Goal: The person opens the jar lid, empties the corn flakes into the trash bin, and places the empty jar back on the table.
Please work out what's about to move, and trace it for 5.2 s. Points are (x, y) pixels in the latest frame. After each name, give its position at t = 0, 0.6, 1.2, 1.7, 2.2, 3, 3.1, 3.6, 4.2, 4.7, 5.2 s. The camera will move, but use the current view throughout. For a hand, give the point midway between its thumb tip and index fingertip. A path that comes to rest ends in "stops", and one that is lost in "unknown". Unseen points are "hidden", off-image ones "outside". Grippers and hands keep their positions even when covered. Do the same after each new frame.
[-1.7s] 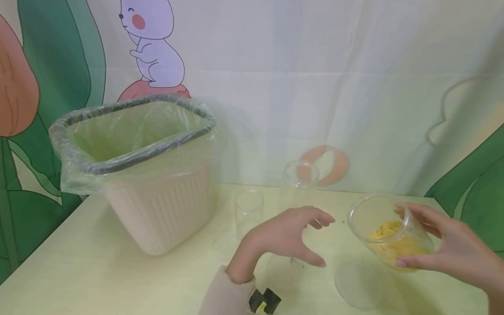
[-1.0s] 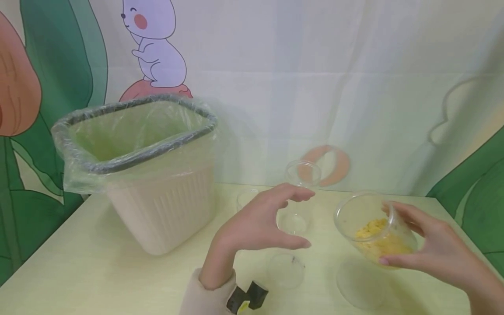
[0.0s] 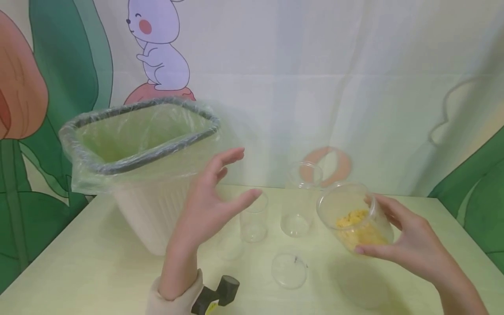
wide clear plastic jar: (355, 219) (341, 206) (315, 188) (293, 174) (271, 156) (240, 136) (236, 133) (220, 116) (221, 104) (211, 99) (199, 103)
left hand: (252, 170) (203, 164) (141, 154) (99, 153) (93, 154) (101, 155) stops
right hand: (351, 216) (337, 205) (314, 192) (294, 179) (274, 160) (245, 141) (242, 138) (230, 123) (229, 111) (218, 106) (214, 104)

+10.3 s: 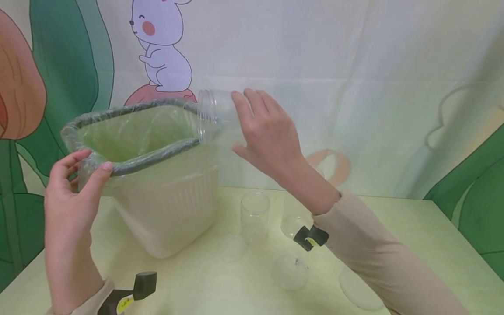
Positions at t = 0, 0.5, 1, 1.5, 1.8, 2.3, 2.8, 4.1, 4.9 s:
wide clear plastic jar: (228, 117) (235, 129) (248, 146) (265, 156) (275, 162) (290, 173) (304, 186) (337, 216) (352, 222)
right hand: (238, 124) (244, 134) (256, 148) (274, 158) (283, 165) (297, 175) (309, 188) (338, 214) (346, 220)

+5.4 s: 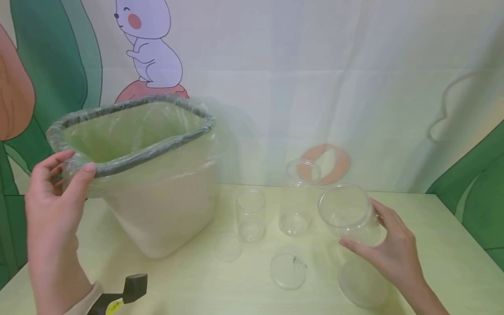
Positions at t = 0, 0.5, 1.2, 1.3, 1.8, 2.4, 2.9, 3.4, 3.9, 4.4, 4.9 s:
wide clear plastic jar: (350, 219) (350, 220) (345, 225) (344, 225) (343, 227) (343, 229) (344, 229) (344, 230) (340, 229) (336, 228) (334, 226)
right hand: (347, 217) (347, 216) (343, 218) (342, 219) (341, 221) (341, 223) (342, 225) (342, 225) (338, 224) (333, 225) (331, 223)

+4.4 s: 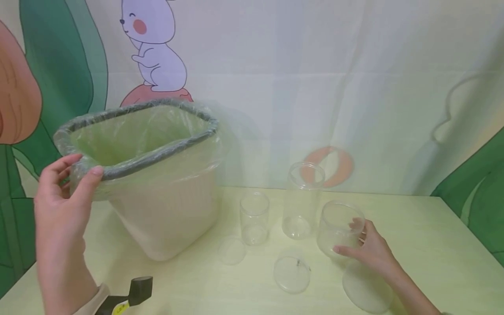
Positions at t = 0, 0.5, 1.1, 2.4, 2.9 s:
left hand: (100, 161) (101, 160) (101, 161) (90, 161) (106, 163)
right hand: (337, 227) (335, 226) (333, 225) (352, 217) (366, 207)

